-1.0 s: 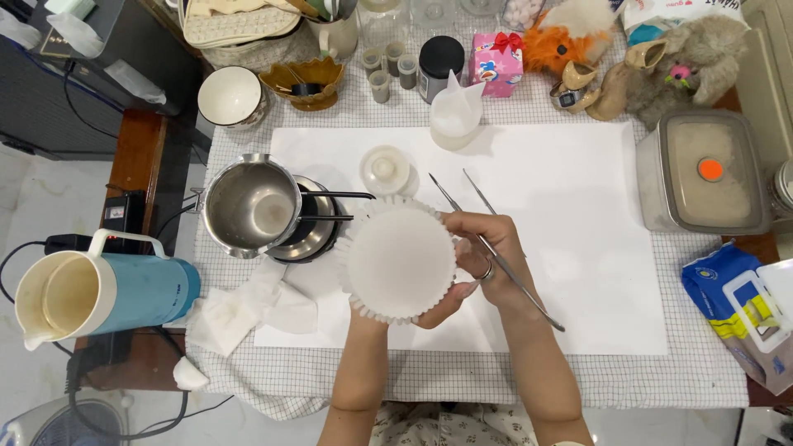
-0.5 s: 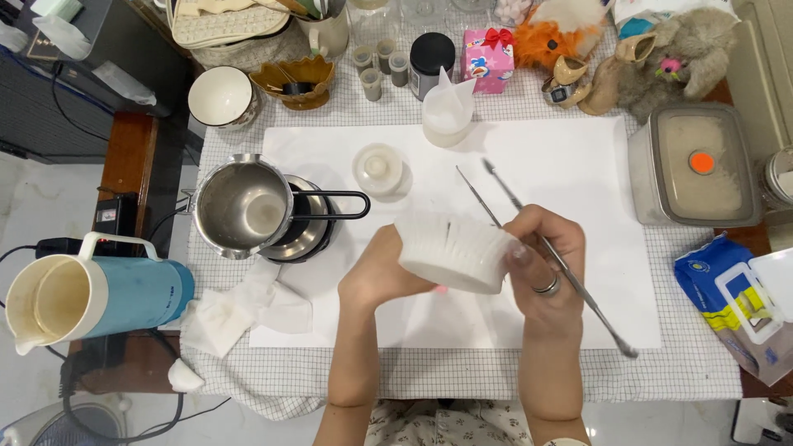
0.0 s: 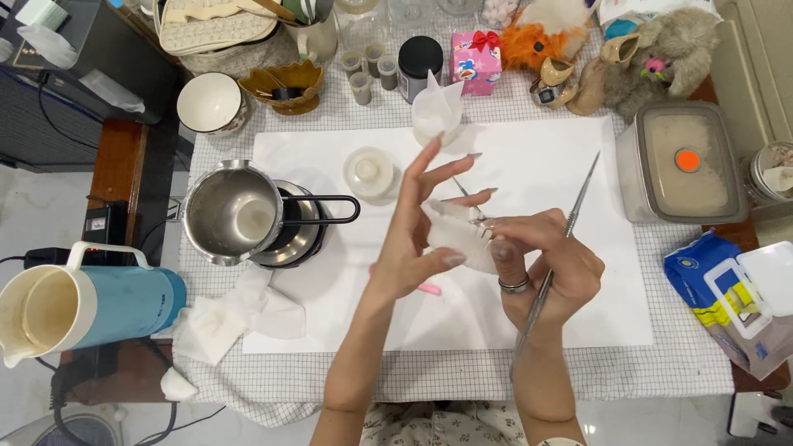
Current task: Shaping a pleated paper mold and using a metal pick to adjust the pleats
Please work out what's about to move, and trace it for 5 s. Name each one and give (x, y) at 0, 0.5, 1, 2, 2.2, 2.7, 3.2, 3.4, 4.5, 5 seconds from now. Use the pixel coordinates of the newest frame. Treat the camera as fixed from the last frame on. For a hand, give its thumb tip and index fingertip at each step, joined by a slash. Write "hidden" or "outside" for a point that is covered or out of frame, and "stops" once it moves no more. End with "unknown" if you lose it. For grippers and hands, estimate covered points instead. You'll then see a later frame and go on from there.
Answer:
white pleated paper mold: (461, 235) (421, 198) (469, 230) (465, 234) (462, 233) (466, 236) (474, 239) (476, 241) (482, 269) (453, 261)
long metal pick with spatula tip: (555, 260) (638, 303) (604, 329) (572, 348) (561, 347) (564, 346) (568, 348) (573, 349) (655, 345) (614, 337)
left hand: (444, 277)/(450, 143) (393, 214)/(403, 172) (439, 237)/(446, 166) (475, 256)/(452, 161) (470, 256)/(456, 161) (478, 262)/(462, 165) (490, 268)/(473, 169) (494, 269)/(478, 170) (477, 307)/(494, 225) (477, 296)/(477, 262)
right hand: (482, 243)/(487, 236) (617, 279)/(588, 242) (543, 296)/(551, 277) (512, 318)/(503, 273) (502, 326)/(503, 276) (513, 326)/(527, 281) (521, 327)/(529, 281) (524, 327)/(535, 283) (573, 318)/(586, 291) (512, 285)/(502, 264)

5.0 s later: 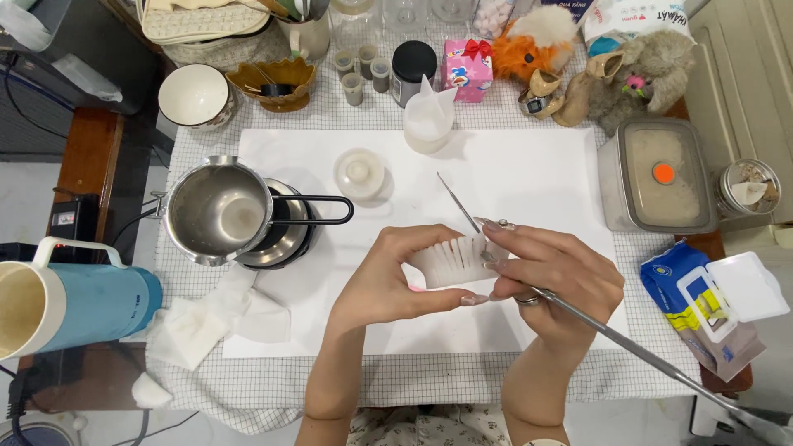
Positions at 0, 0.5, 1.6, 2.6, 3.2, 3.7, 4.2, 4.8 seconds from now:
white pleated paper mold: (454, 260) (452, 251) (459, 265) (452, 273) (454, 274) (448, 284) (459, 296) (456, 302)
long metal pick with spatula tip: (613, 336) (575, 333) (550, 361) (492, 358) (487, 353) (486, 358) (488, 366) (486, 370)
left hand: (476, 295)/(476, 262) (469, 274)/(466, 247) (465, 292)/(455, 266) (443, 252)/(423, 284) (444, 258)/(421, 292) (440, 260)/(419, 290) (441, 258)/(430, 300) (449, 267)/(426, 310)
right hand: (514, 284)/(502, 264) (495, 299)/(489, 276) (511, 335)/(491, 309) (453, 334)/(451, 321) (448, 345)/(452, 326) (450, 345)/(453, 329) (452, 357)/(455, 336) (454, 361)/(456, 338)

